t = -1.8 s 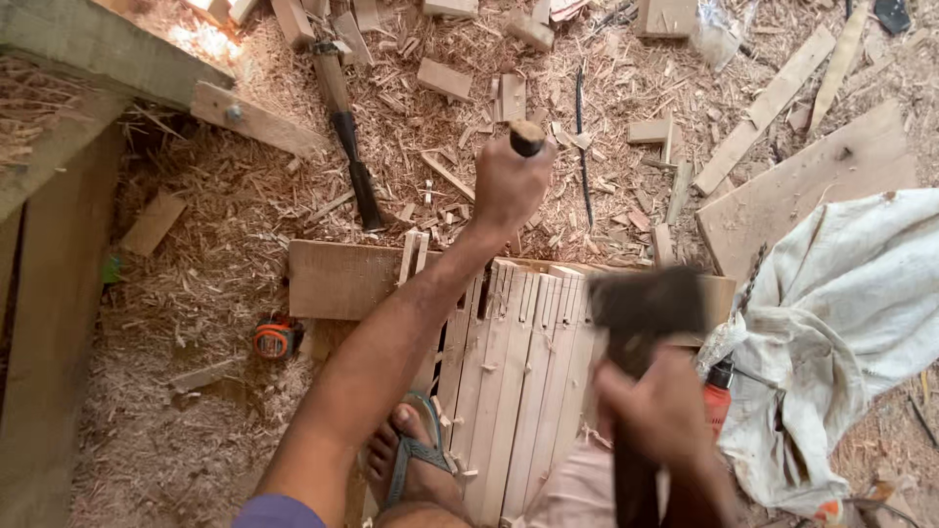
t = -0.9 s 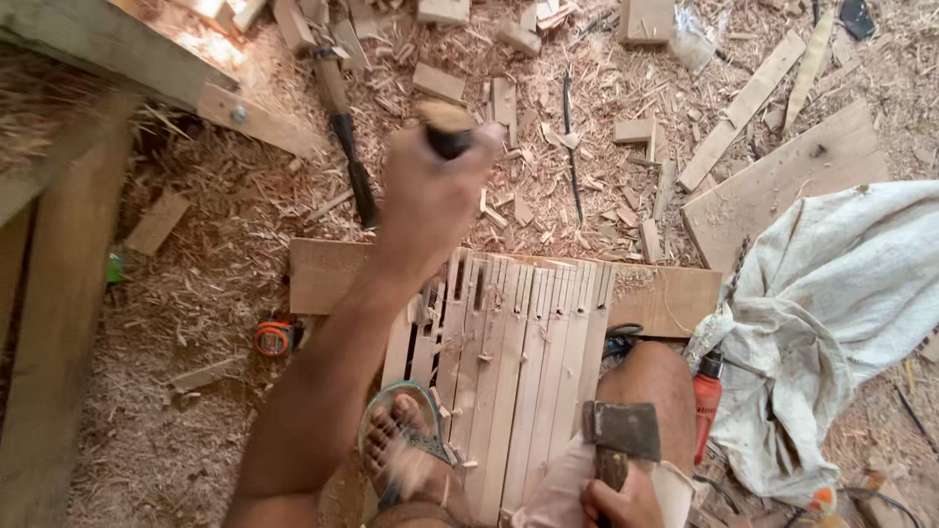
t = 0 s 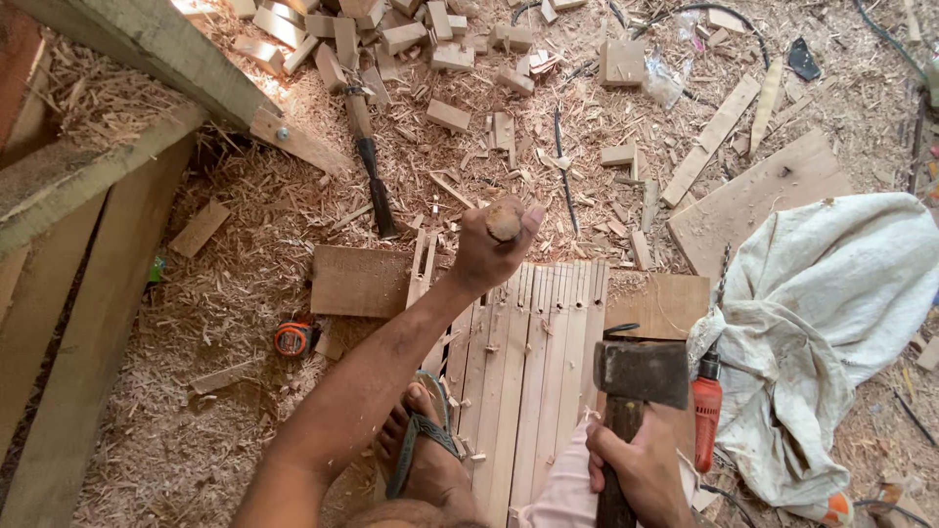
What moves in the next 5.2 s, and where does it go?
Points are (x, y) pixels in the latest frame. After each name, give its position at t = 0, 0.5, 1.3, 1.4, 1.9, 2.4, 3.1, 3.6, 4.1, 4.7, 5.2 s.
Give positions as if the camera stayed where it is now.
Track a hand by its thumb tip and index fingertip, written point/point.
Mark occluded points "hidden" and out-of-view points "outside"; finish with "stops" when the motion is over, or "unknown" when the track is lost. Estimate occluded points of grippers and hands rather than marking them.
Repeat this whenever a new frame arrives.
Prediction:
hatchet with dark wooden handle: (628, 411) (741, 347) (586, 279) (681, 285) (668, 120) (612, 71) (572, 191) (582, 235) (684, 461) (682, 364) (552, 175)
chisel with wooden-capped black handle: (502, 229) (505, 222) (503, 261) (513, 255) (509, 177) (503, 202) (504, 206) (499, 205) (467, 163) (498, 227) (504, 187)
left hand: (534, 213)/(524, 237) (535, 203)/(532, 220) (551, 241)/(546, 243) (551, 239)/(538, 252) (536, 170)/(537, 189) (531, 167)/(529, 182) (528, 188)/(524, 200) (523, 201)/(522, 204) (507, 142)/(511, 162) (526, 200)/(523, 220) (526, 168)/(528, 177)
right hand: (591, 428)/(599, 437) (649, 362)/(665, 360) (566, 315)/(587, 307) (613, 299)/(629, 293) (601, 180)/(611, 209) (565, 114)/(584, 131) (562, 208)/(566, 201) (562, 265)/(571, 269) (640, 474)/(652, 483) (641, 383)/(649, 405) (542, 200)/(542, 188)

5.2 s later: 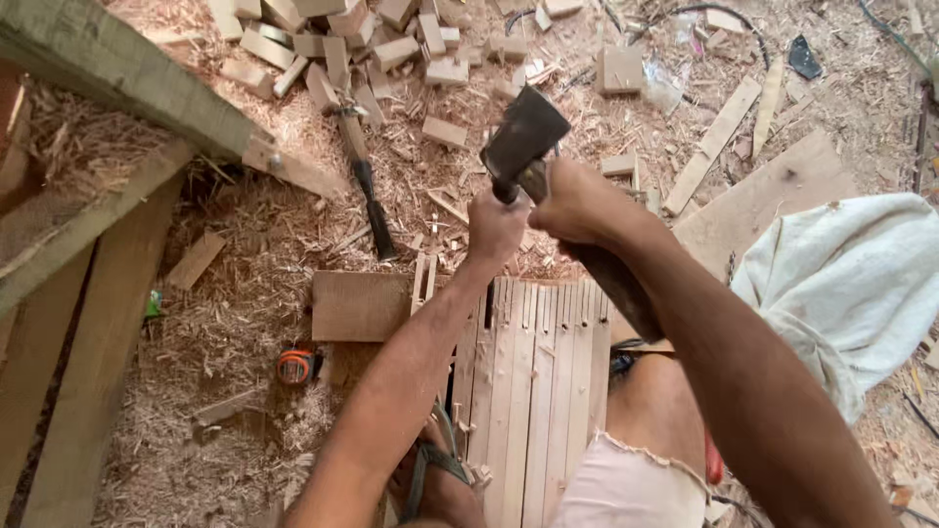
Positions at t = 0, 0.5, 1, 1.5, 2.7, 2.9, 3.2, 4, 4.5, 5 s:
hatchet with dark wooden handle: (550, 198) (550, 217) (558, 406) (537, 390) (557, 401) (551, 408) (552, 412) (566, 243) (663, 253) (609, 311)
chisel with wooden-capped black handle: (502, 205) (496, 215) (496, 221) (496, 221) (496, 221) (496, 221) (496, 223) (498, 240) (511, 209) (500, 208)
left hand: (523, 185)/(525, 194) (520, 202)/(521, 204) (495, 216)/(472, 196) (175, 407)/(103, 359) (428, 351)/(425, 361) (435, 344)/(424, 357) (527, 210)/(497, 185) (525, 225)/(516, 239) (541, 178)/(535, 196) (534, 158)/(533, 175)
right hand: (541, 224)/(541, 210) (550, 241)/(549, 235) (539, 411)/(546, 420) (513, 382)/(521, 394) (530, 388)/(537, 399) (527, 395)/(533, 409) (529, 403)/(539, 412) (547, 266)/(556, 258) (623, 270)/(636, 259) (585, 317)/(590, 329)

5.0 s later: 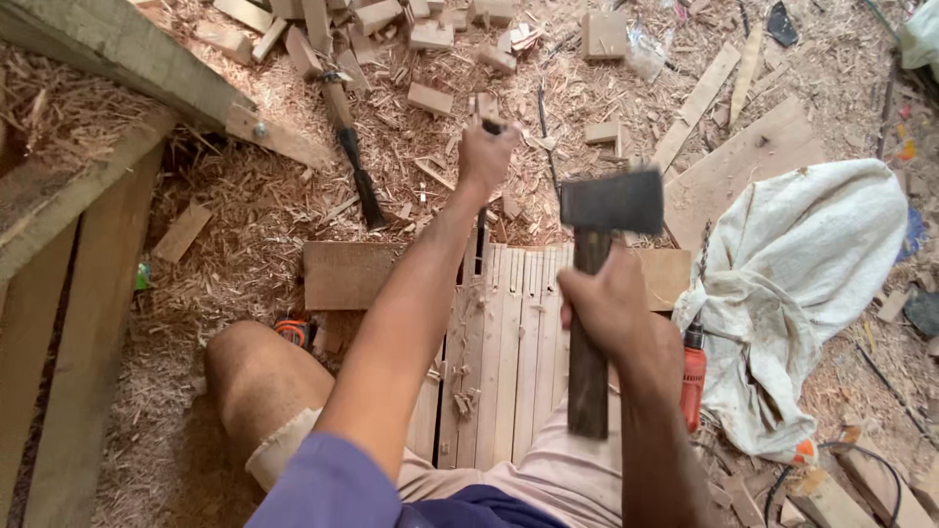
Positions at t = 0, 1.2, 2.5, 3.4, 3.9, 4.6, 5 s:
hatchet with dark wooden handle: (593, 271) (552, 164) (535, 423) (538, 419) (648, 348) (515, 292) (602, 427)
chisel with wooden-capped black handle: (486, 176) (491, 179) (483, 188) (448, 254) (484, 246) (474, 280) (485, 262)
left hand: (519, 126)/(518, 143) (516, 169)/(514, 184) (501, 157)/(505, 170) (470, 218)/(472, 234) (513, 220)/(511, 241) (526, 259)/(525, 259) (512, 242)/(502, 273)
right hand: (570, 278)/(575, 290) (521, 177)/(534, 171) (517, 440)/(525, 439) (517, 428)/(526, 421) (602, 359)/(609, 371) (508, 318)/(525, 284) (576, 448)/(582, 445)

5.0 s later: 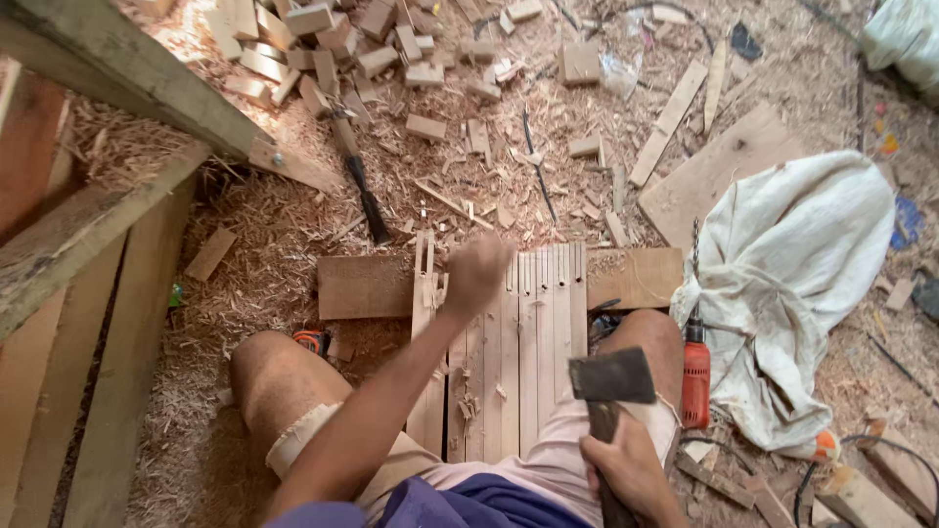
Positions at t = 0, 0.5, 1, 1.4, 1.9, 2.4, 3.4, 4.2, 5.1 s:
hatchet with dark wooden handle: (606, 418) (576, 343) (601, 417) (591, 420) (591, 420) (590, 419) (591, 429) (597, 173) (719, 87)
chisel with wooden-capped black handle: (481, 264) (482, 290) (482, 303) (483, 330) (478, 312) (430, 256) (483, 212) (508, 196) (495, 195)
left hand: (506, 245)/(499, 275) (512, 282)/(501, 297) (519, 280)/(498, 300) (517, 341)/(486, 360) (510, 326)/(504, 333) (461, 246)/(450, 234) (518, 192)/(511, 214) (539, 174)/(533, 187) (521, 153)/(523, 171)
right hand: (581, 440)/(588, 437) (527, 346)/(537, 344) (577, 436)/(584, 443) (571, 433)/(579, 444) (569, 431)/(579, 439) (569, 427)/(578, 432) (567, 428)/(576, 434) (553, 173)/(560, 177) (648, 117)/(664, 125)

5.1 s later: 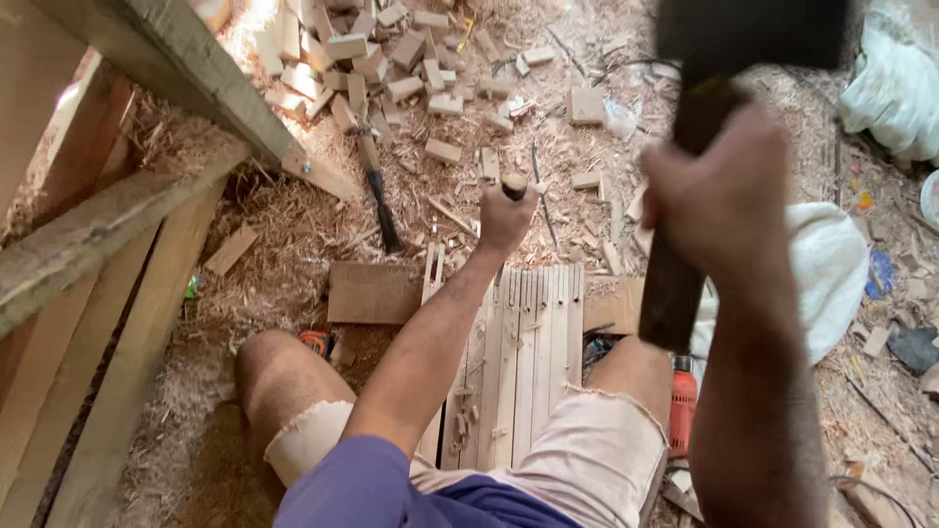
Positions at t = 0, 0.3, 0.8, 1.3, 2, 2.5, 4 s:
hatchet with dark wooden handle: (712, 125) (565, 227) (569, 251) (542, 442) (545, 433) (582, 390) (545, 264)
chisel with wooden-capped black handle: (508, 217) (518, 220) (515, 244) (507, 231) (477, 257) (516, 248) (510, 260)
left hand: (534, 181)/(534, 197) (547, 200)/(546, 214) (544, 220)/(538, 237) (533, 191)/(531, 205) (503, 233)/(503, 249) (542, 222)/(535, 242) (550, 239)/(542, 247)
right hand: (653, 145)/(666, 153) (553, 237)/(557, 217) (549, 264)/(562, 249) (523, 449)/(530, 451) (524, 435)/(532, 428) (557, 393)/(567, 388) (548, 278)/(559, 267)

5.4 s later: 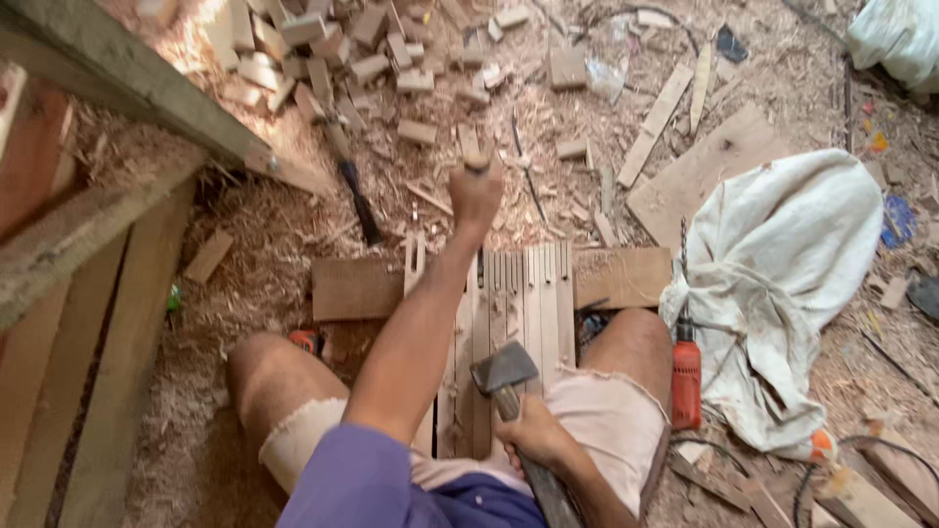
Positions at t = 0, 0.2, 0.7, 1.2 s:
chisel with wooden-capped black handle: (477, 191) (478, 192) (453, 220) (450, 246)
left hand: (497, 157)/(503, 158) (493, 152)/(498, 172) (470, 170)/(473, 182) (477, 224)/(471, 242)
right hand: (502, 433)/(509, 433) (500, 432)/(509, 439) (500, 431)/(507, 433) (500, 426)/(502, 415)

